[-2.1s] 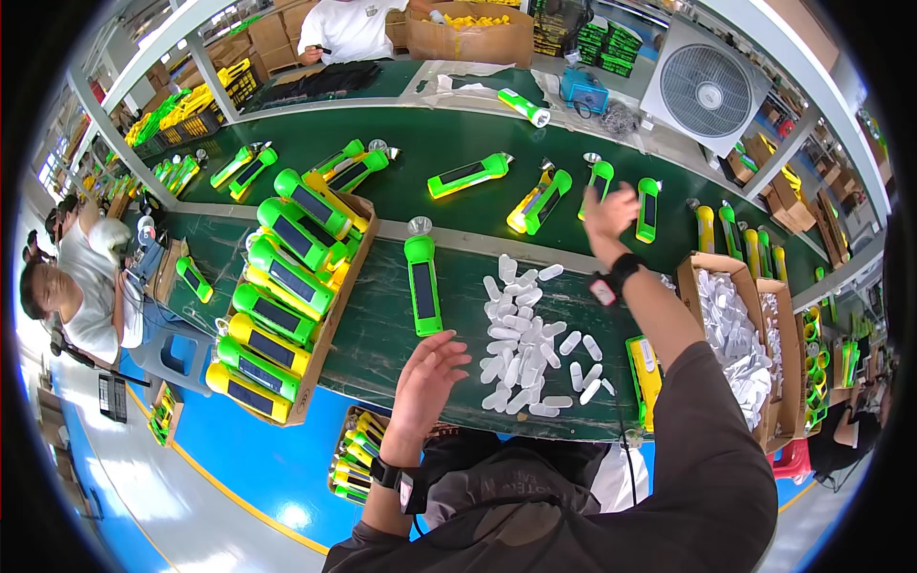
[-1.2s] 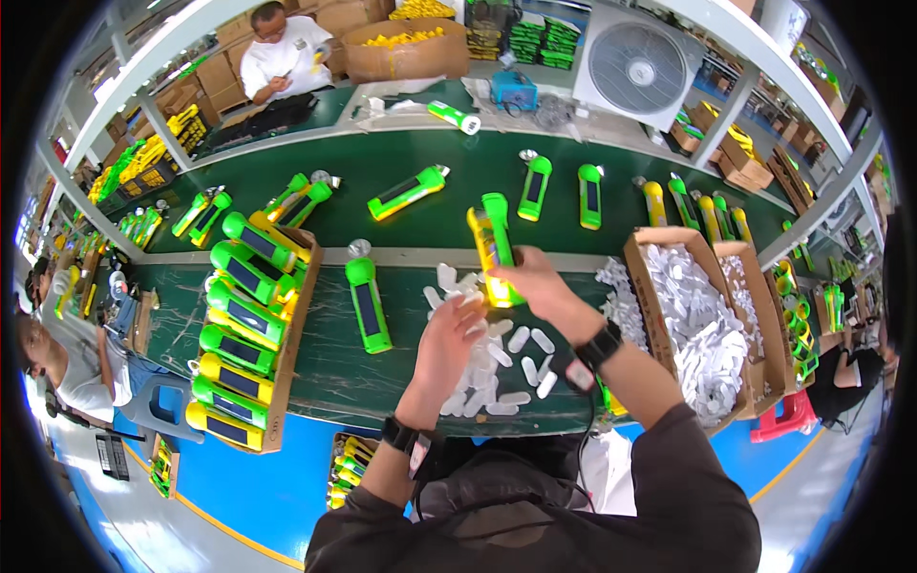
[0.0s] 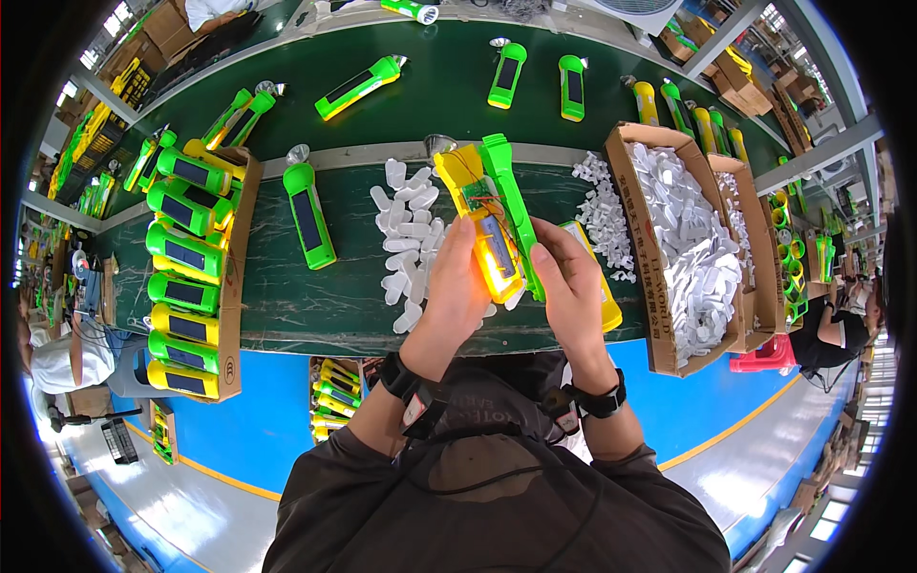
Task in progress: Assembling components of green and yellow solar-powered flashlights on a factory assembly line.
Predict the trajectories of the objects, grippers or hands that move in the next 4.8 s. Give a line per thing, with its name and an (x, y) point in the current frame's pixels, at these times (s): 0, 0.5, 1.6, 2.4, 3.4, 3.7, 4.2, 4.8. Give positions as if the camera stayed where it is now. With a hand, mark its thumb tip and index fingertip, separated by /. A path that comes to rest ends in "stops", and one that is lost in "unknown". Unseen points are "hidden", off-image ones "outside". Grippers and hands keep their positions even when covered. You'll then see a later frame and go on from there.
green and yellow solar flashlight: (490, 219) (494, 221) (481, 227) (346, 269) (379, 246) (388, 230) stops
white oval plastic cover: hidden hidden hidden hidden (387, 218) (385, 239) (389, 241) (381, 232)
left hand: (459, 217)/(493, 198) (464, 214)/(496, 199) (458, 221)/(491, 207) (345, 267)/(356, 243) (413, 245)/(397, 222) (437, 235)/(405, 201) (426, 241)/(421, 225) (425, 234)/(417, 209)
right hand: (534, 249)/(529, 221) (534, 252)/(533, 225) (511, 260)/(513, 237) (418, 239)/(410, 225) (396, 217)/(404, 206) (395, 235)/(407, 228) (397, 245)/(410, 243) (414, 252)/(411, 223)

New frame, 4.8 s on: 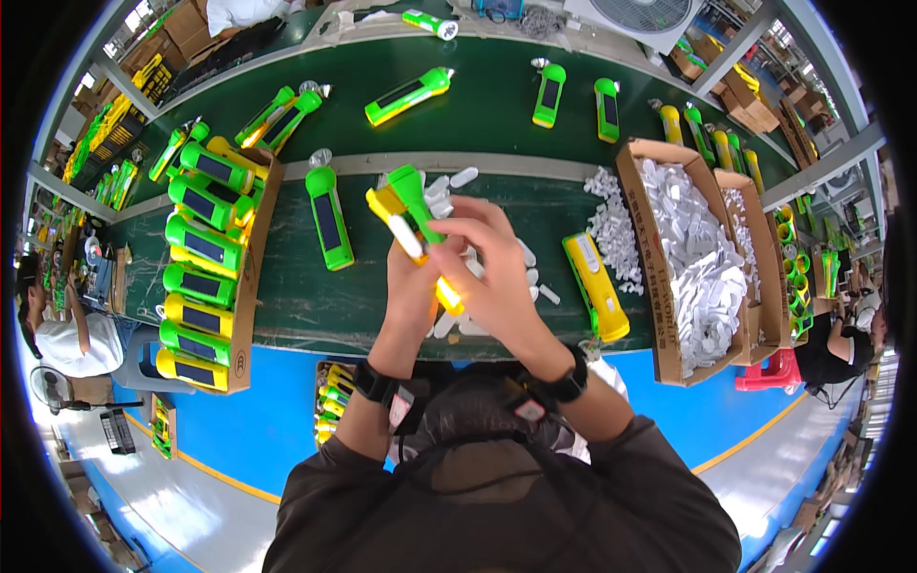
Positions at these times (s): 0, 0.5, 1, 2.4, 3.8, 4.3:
green and yellow solar flashlight: (417, 238) (443, 236) (443, 234) (480, 259) (483, 234) (483, 233)
white oval plastic cover: (405, 236) (412, 236) (409, 229) hidden hidden (461, 228)
left hand: (448, 240)/(440, 217) (431, 224)/(447, 216) (404, 222)/(454, 222) (465, 258)/(492, 224) (512, 259)/(481, 225) (508, 258)/(479, 227)
right hand: (438, 255)/(436, 227) (483, 278)/(480, 251) (467, 289)/(481, 252) (480, 318)/(476, 318) (499, 209)/(496, 211) (489, 216)/(505, 194)

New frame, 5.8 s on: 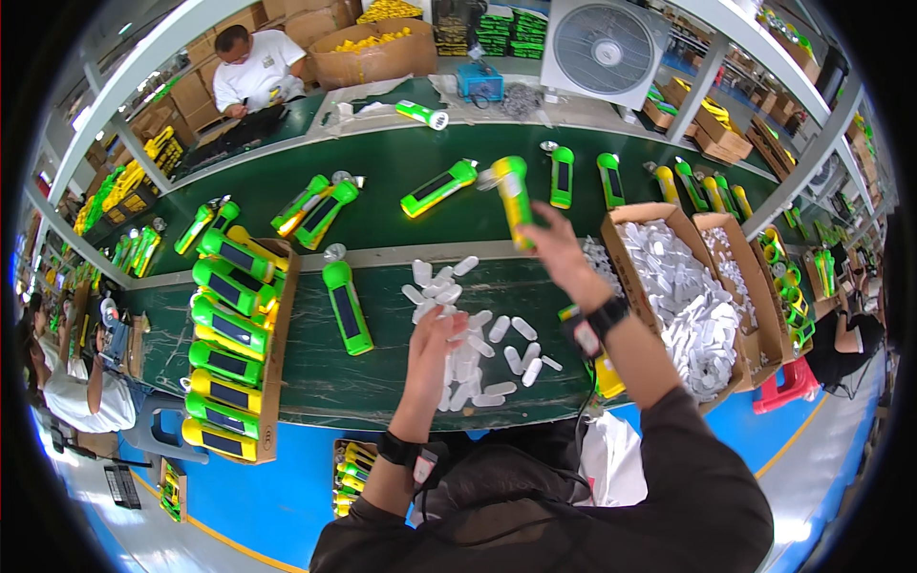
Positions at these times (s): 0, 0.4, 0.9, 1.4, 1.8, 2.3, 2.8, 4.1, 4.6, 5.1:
green and yellow solar flashlight: (514, 201) (520, 168) (550, 181) stops
green and yellow solar flashlight: (438, 188) (438, 188) (447, 195) (508, 323) (520, 326) (515, 324) stops
left hand: (442, 318)/(446, 306) (403, 352)/(408, 337) (391, 353)/(399, 342) (466, 309)/(510, 307) (487, 314)/(525, 309) (469, 313)/(503, 296) (479, 305)/(499, 281) (471, 308)/(494, 286) (469, 313)/(482, 292) (465, 310)/(482, 286)
right hand: (519, 226)/(529, 205) (518, 193)/(533, 173) (467, 209)/(447, 196) (506, 346)/(478, 325) (530, 372)/(554, 312) (519, 366)/(531, 326) (537, 342)/(536, 312) (537, 345)/(535, 319) (541, 345)/(536, 324) (535, 352)/(532, 326)

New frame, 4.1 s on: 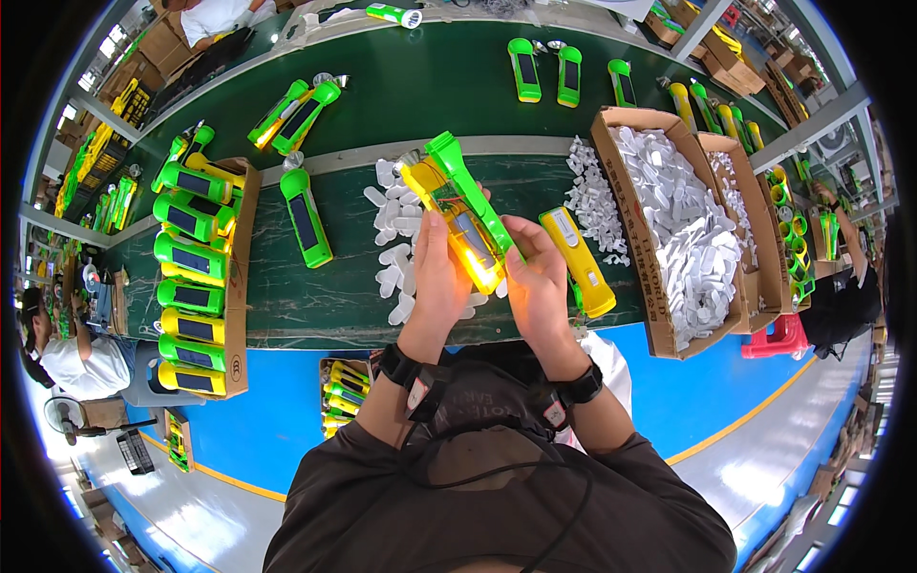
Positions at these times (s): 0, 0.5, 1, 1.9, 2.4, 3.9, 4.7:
green and yellow solar flashlight: (458, 213) (460, 214) (452, 216) (448, 220) (442, 219) (411, 242) (429, 239)
white oval plastic cover: hidden hidden hidden hidden hidden (485, 216) (424, 231)
left hand: (429, 209)/(457, 184) (429, 214)/(445, 191) (422, 211)/(444, 184) (416, 213)/(439, 188) (409, 215)/(435, 186) (431, 242)/(423, 225) (463, 240)/(443, 214)
right hand: (507, 251)/(505, 221) (512, 251)/(507, 227) (505, 259)/(502, 230) (501, 251)/(498, 219) (496, 248)/(494, 218) (486, 227)/(485, 194) (441, 234)/(447, 225)

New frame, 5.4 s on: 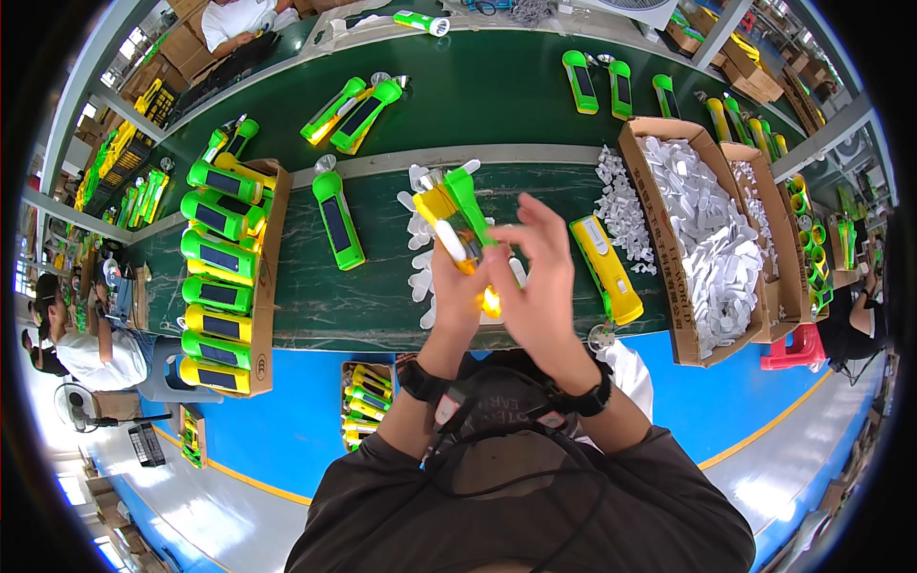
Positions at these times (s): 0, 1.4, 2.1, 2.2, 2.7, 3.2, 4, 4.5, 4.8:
green and yellow solar flashlight: (458, 236) (465, 247) (461, 273) (463, 270) (479, 269) (478, 270) (489, 247) stops
white oval plastic cover: (450, 241) (438, 239) (453, 241) (455, 241) (464, 243) (475, 247) hidden hidden hidden
left hand: (495, 246)/(482, 221) (452, 229)/(471, 220) (407, 218)/(461, 219) (408, 213)/(464, 212) (477, 257)/(484, 236) (487, 269)/(474, 231) (514, 263)/(471, 207) stops
right hand: (498, 250)/(498, 231) (486, 305)/(498, 263) (481, 336)/(501, 318) (482, 334)/(503, 317) (605, 182)/(613, 176) (597, 190)/(596, 184) (508, 215)/(509, 204) (492, 224)/(501, 217) (487, 223)/(506, 196)

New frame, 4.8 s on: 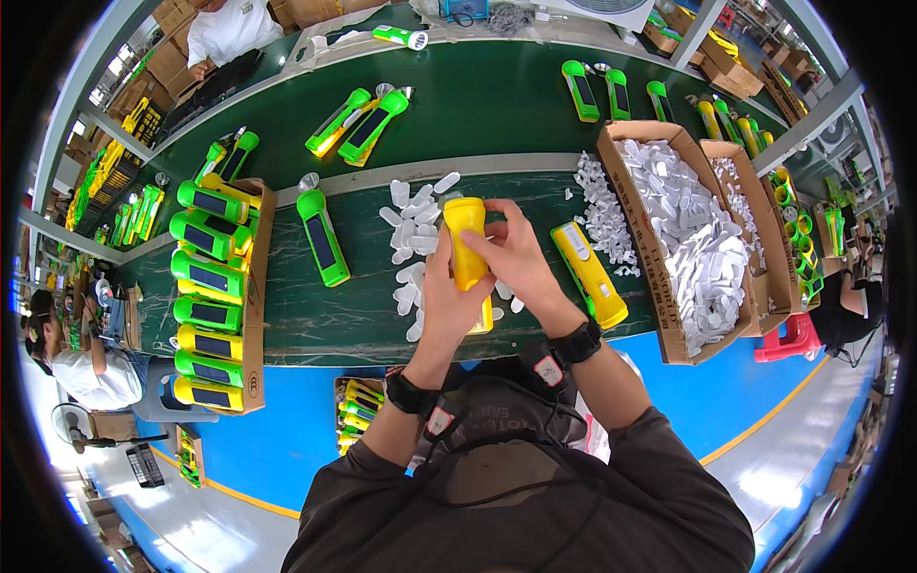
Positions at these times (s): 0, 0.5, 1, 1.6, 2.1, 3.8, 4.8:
green and yellow solar flashlight: (468, 264) (463, 260) (465, 252) (435, 221) (530, 94) stops
green and yellow solar flashlight: (372, 127) (372, 127) (372, 127) (372, 127) (372, 127) (485, 263) (494, 254)
left hand: (489, 274)/(452, 217) (489, 272)/(447, 215) (486, 273)/(443, 209) (425, 227)/(428, 210) (358, 294)/(364, 275) (460, 258)/(502, 244) (468, 253)/(490, 230)
right hand: (466, 236)/(485, 208) (460, 235)/(466, 206) (462, 228)/(465, 204) (466, 248)/(451, 230) (529, 119)/(551, 103) (492, 318)/(521, 248) (526, 275)/(530, 247)

